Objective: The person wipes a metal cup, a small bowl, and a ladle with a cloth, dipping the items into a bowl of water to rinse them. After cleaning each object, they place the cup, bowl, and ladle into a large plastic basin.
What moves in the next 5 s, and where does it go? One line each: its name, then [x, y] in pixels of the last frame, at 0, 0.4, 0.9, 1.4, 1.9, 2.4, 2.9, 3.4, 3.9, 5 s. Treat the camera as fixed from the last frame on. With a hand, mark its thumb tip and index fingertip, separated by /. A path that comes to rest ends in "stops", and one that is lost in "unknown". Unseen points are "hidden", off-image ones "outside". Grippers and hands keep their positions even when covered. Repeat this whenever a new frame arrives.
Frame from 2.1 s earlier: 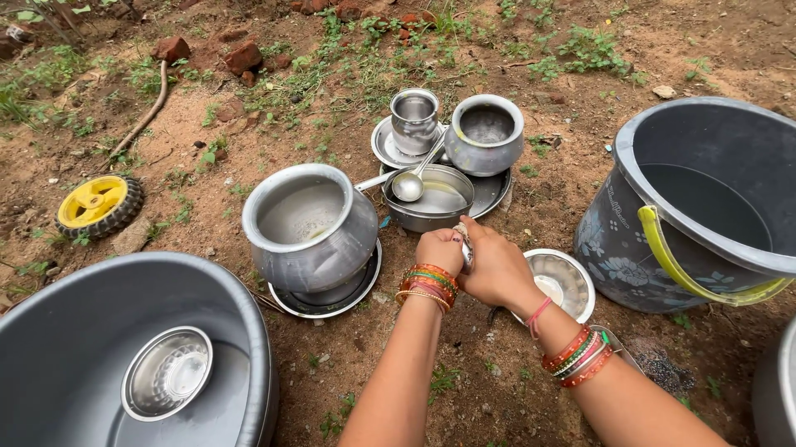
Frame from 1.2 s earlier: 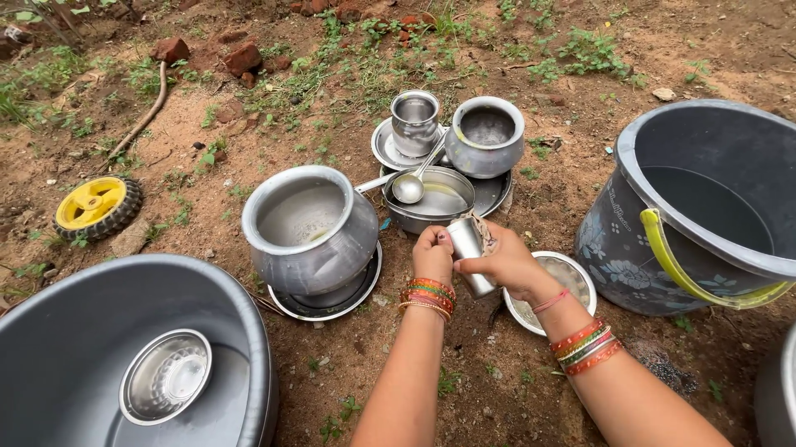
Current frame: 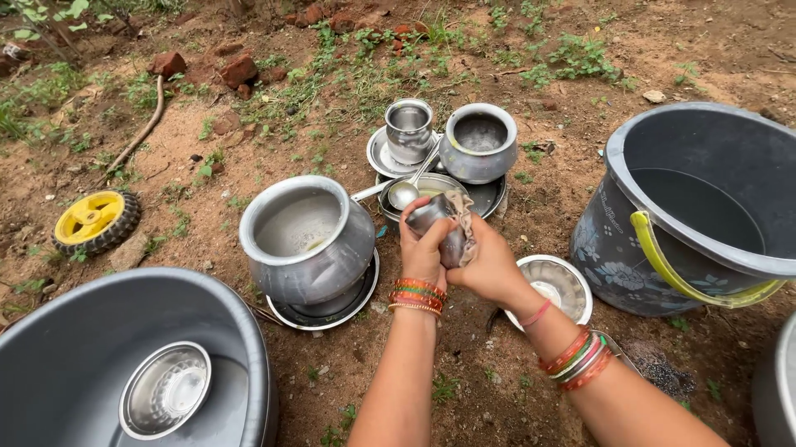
small steel tumbler cup: [433, 217] [407, 230] [433, 245] [441, 242] [439, 239] [435, 244] [407, 231] [424, 239] [431, 242] [473, 256]
beige cloth rag: [461, 226] [437, 223] [440, 219] [458, 226] [455, 222] [442, 223] [431, 224] [443, 222] [474, 229] [493, 262]
left hand: [450, 220]/[426, 197] [426, 210]/[399, 221] [419, 210]/[405, 219] [419, 212]/[430, 210] [416, 206]/[437, 214] [417, 204]/[435, 214] [414, 210]/[431, 221] [432, 214]/[430, 217] [414, 222]/[395, 230] [465, 238]/[454, 225]
right hand: [445, 272]/[448, 222] [451, 266]/[448, 216] [439, 276]/[451, 216] [446, 284]/[435, 248] [442, 280]/[434, 234] [428, 279]/[444, 229] [444, 278]/[443, 223] [449, 274]/[453, 223] [472, 235]/[458, 224] [490, 214]/[477, 226]

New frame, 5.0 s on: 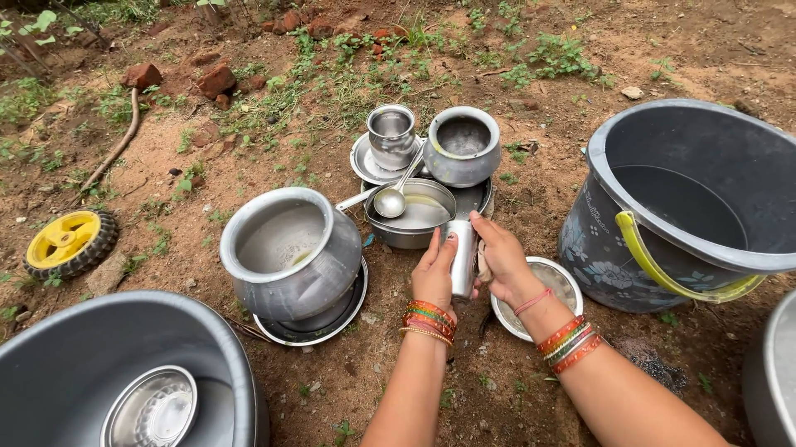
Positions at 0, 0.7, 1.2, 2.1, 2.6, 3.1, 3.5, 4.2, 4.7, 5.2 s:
small steel tumbler cup: [461, 258] [421, 260] [430, 264] [433, 250] [435, 256] [439, 251] [439, 243] [445, 245] [475, 245] [508, 261]
beige cloth rag: [481, 263] hidden hidden [452, 310] [456, 308] [460, 307] [464, 306] [469, 304] [506, 295] [528, 307]
left hand: [453, 240]/[442, 227] [392, 237]/[389, 242] [416, 233]/[415, 236] [423, 225]/[425, 232] [418, 228]/[408, 249] [423, 223]/[424, 225] [418, 222]/[422, 220] [434, 223]/[438, 224] [474, 228]/[471, 234] [523, 263]/[503, 251]
right hand: [476, 215]/[464, 228] [427, 288]/[419, 270] [427, 291]/[429, 294] [443, 269]/[429, 267] [441, 289]/[446, 295] [446, 277]/[441, 279] [459, 249]/[442, 244] [461, 247]/[446, 245] [495, 236]/[482, 243] [536, 241]/[542, 267]

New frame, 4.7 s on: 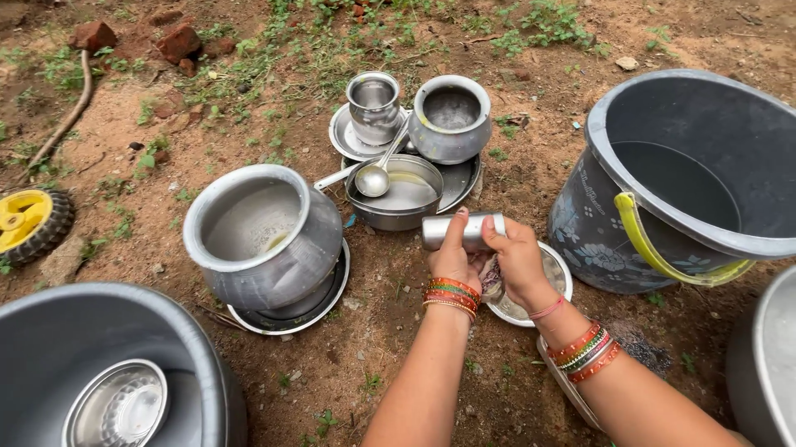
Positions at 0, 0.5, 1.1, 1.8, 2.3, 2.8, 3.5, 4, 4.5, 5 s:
small steel tumbler cup: [464, 231] [500, 246] [497, 251] [457, 228] [392, 219] [257, 256] outside outside outside outside
beige cloth rag: [495, 283] [511, 290] stops
left hand: [463, 213]/[460, 218] [514, 250]/[492, 236] [473, 240]/[479, 242] [436, 228]/[440, 236] [374, 229]/[386, 225] [279, 259]/[302, 247] [113, 333]/[131, 315] [25, 417]/[40, 405] outside outside
right hand: [486, 221]/[471, 228] [527, 226]/[532, 253] [511, 228]/[517, 232] [471, 217]/[474, 199] [406, 213]/[409, 190] [293, 254]/[301, 199] [155, 321]/[175, 247] [95, 360]/[112, 318] [98, 385]/[100, 385] [128, 382]/[146, 378]

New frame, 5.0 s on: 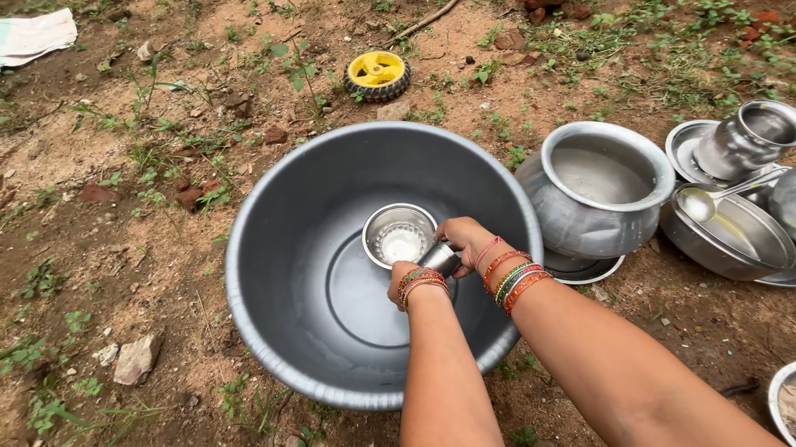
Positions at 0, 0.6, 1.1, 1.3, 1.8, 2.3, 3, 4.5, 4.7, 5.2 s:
small steel tumbler cup: [438, 260] [438, 274] [440, 274] [442, 270] [421, 272] stops
left hand: [408, 271]/[415, 273] [411, 284]/[421, 288] [418, 281]/[421, 289] [418, 280]/[421, 290] [397, 261]/[418, 267] [426, 231]/[444, 219] [531, 196]/[552, 195] [748, 254]/[681, 243] [740, 251]/[664, 245] [737, 246]/[664, 245]
right hand: [436, 233]/[436, 239] [426, 232]/[440, 252] [425, 224]/[442, 246] [431, 223]/[444, 246] [442, 228]/[440, 238] [477, 206]/[457, 207] [606, 194]/[580, 181] [784, 264]/outside [776, 262]/[789, 268] [775, 258]/[790, 267]

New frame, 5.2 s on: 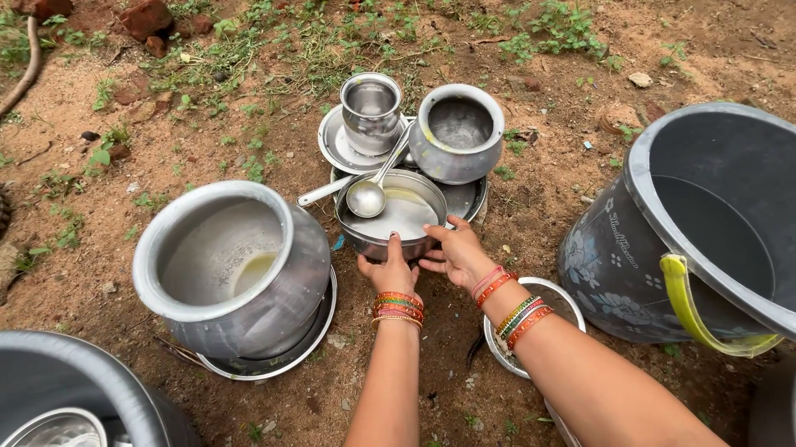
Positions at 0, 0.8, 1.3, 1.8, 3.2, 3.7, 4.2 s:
steel ladle: [379, 178] [379, 178] [379, 178] [379, 178] [379, 178] [410, 289] [405, 280]
shallow round steel bowl: [392, 214] [392, 226] [365, 216] [342, 232] [397, 314] stops
left hand: [395, 236]/[359, 255] [398, 224]/[340, 234] [416, 248]/[346, 220] [397, 301]/[342, 257] [395, 378]/[339, 364] [410, 356]/[374, 323] [420, 336]/[402, 310]
right hand: [426, 228]/[448, 217] [436, 221]/[429, 229] [411, 250]/[391, 256] [387, 276]/[366, 288] [439, 364]/[458, 338] [429, 335]/[436, 303] [425, 335]/[420, 302]

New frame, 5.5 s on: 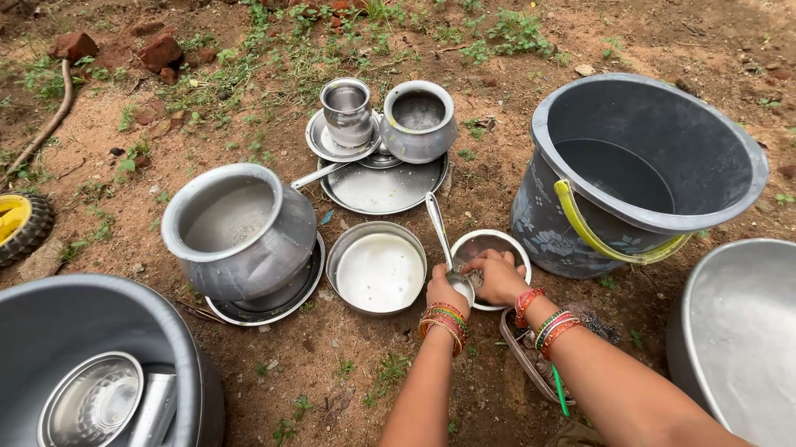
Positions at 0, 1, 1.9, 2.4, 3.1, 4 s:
beige cloth rag: [479, 276] [480, 263] [419, 220] [396, 223] [420, 202] [400, 211]
steel ladle: [446, 253] [457, 255] [419, 191] [408, 194] [401, 229] [402, 198]
left hand: [458, 288]/[445, 267] [451, 289]/[446, 263] [393, 247]/[401, 229] [374, 250]/[383, 232] [368, 256]/[383, 242] [396, 247]/[396, 225]
right hand: [473, 297]/[464, 276] [479, 247]/[473, 244] [422, 212]/[413, 212] [396, 205]/[389, 208] [419, 189]/[413, 193] [394, 201]/[394, 200]

